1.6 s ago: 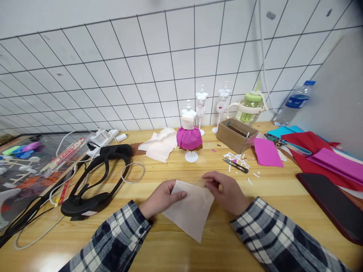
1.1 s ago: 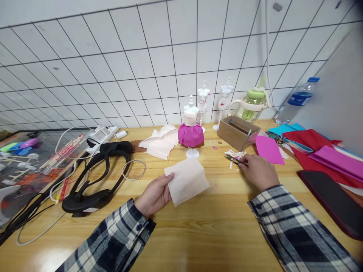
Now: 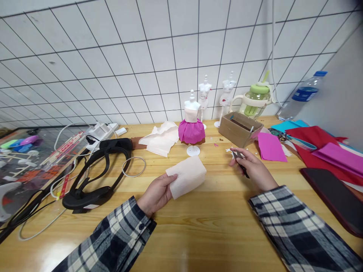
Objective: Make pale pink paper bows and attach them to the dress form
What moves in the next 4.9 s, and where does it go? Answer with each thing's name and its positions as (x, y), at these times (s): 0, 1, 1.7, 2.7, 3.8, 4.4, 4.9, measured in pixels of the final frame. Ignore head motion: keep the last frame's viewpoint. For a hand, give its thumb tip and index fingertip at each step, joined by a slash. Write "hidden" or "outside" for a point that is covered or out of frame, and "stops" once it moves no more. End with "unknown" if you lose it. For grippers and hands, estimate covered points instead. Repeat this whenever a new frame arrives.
pale pink paper sheet: (187, 177) (187, 176) (188, 179) (193, 182) stops
small black thread snips: (240, 162) (235, 164) (228, 161) (196, 186) (211, 189) (232, 172) (219, 184)
left hand: (179, 176)/(183, 168) (179, 176)/(183, 167) (180, 177)/(178, 164) (191, 186)/(192, 186) (191, 185)/(197, 183) (193, 194)/(197, 186) (188, 193)/(190, 193)
right hand: (235, 157)/(232, 151) (232, 161)/(236, 173) (235, 169)/(224, 152) (207, 193)/(192, 175) (203, 191)/(195, 179) (229, 171)/(221, 168) (212, 187)/(205, 177)

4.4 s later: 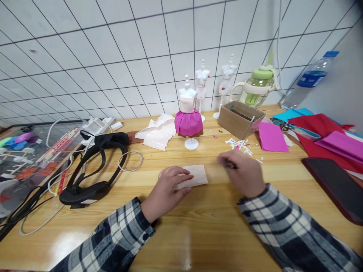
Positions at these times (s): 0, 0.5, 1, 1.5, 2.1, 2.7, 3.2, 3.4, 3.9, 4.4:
pale pink paper sheet: (192, 176) (192, 176) (194, 182) (191, 173) (195, 179) (194, 178) (182, 160) (184, 161) stops
small black thread snips: (230, 164) (216, 177) (220, 172) (214, 168) (217, 165) (220, 162) (196, 179) (200, 193) stops
left hand: (190, 187)/(194, 179) (186, 186)/(188, 186) (183, 183)/(193, 173) (190, 184)/(189, 170) (188, 177)/(194, 179) (191, 183)/(192, 180) (183, 169)/(183, 165) (184, 170)/(184, 165) (187, 173)/(187, 166) (187, 172)/(187, 166)
right hand: (227, 163)/(219, 160) (210, 180)/(203, 170) (208, 173)/(208, 176) (205, 178)/(203, 164) (207, 169)/(209, 169) (211, 164)/(211, 162) (197, 175)/(193, 188) (194, 178)/(192, 191) stops

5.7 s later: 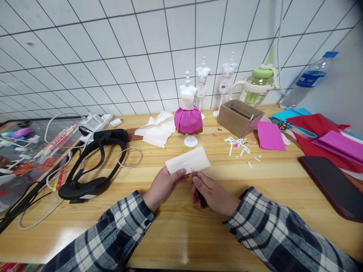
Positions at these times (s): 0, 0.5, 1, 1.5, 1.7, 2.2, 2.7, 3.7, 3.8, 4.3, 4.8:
small black thread snips: (199, 190) (198, 190) (198, 190) (198, 191) (198, 192) (198, 192) (197, 191) (198, 190) (197, 189) (195, 177) (195, 174)
left hand: (187, 170)/(189, 162) (187, 170)/(188, 162) (187, 170)/(188, 162) (187, 170)/(188, 161) (188, 171)/(189, 162) (186, 170)/(187, 161) (185, 169)/(186, 161) (187, 170)/(188, 162) (187, 170)/(187, 162) (182, 169)/(187, 161) (176, 173)/(180, 161)

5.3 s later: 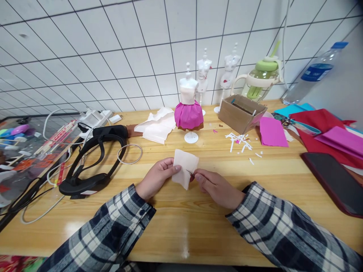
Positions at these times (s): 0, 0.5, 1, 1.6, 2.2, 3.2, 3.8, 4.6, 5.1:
left hand: (182, 167)/(184, 165) (188, 176)/(188, 167) (188, 174)/(186, 165) (187, 174)/(186, 164) (187, 174)/(186, 165) (189, 176)/(188, 165) (186, 174)/(185, 163) (189, 176)/(188, 166) (189, 176)/(189, 166)

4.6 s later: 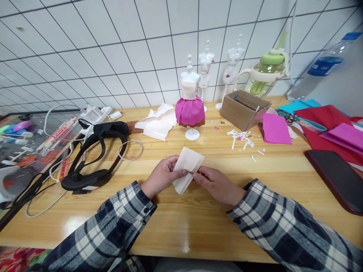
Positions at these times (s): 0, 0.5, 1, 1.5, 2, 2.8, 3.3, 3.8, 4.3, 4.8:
left hand: (190, 173)/(189, 162) (190, 173)/(190, 162) (190, 174)/(189, 161) (192, 178)/(191, 164) (186, 169)/(189, 161) (190, 170)/(188, 168) stops
right hand: (192, 175)/(187, 176) (192, 175)/(187, 178) (193, 175)/(191, 181) (192, 176)/(188, 179) (194, 172)/(190, 172) (194, 171)/(193, 177) (194, 171)/(194, 178) (195, 171)/(193, 177) (194, 173)/(191, 175) (193, 171)/(189, 173)

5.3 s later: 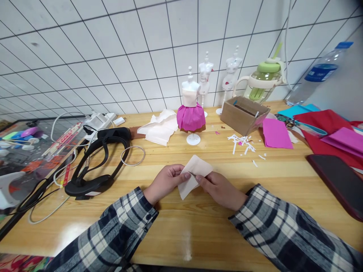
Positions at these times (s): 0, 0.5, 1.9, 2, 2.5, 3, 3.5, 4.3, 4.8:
pale pink paper sheet: (193, 175) (194, 176) (195, 178) (194, 179) (194, 181) (193, 182) (182, 173) (192, 177) (193, 178)
small black thread snips: (193, 175) (193, 175) (193, 175) (193, 176) (193, 177) (193, 176) (207, 168) (204, 170) (198, 173)
left hand: (192, 175)/(192, 176) (194, 176)/(193, 178) (192, 174)/(192, 180) (193, 175)/(194, 180) (194, 176)/(193, 181) (194, 177)/(193, 182) (181, 163)/(183, 156) (190, 173)/(190, 169) (187, 170)/(189, 171)
right hand: (195, 176)/(192, 182) (195, 177)/(195, 185) (196, 178)/(194, 186) (195, 178)/(194, 186) (195, 178)/(191, 184) (195, 179)/(192, 185) (211, 171)/(204, 164) (205, 172)/(203, 170) (209, 173)/(203, 175)

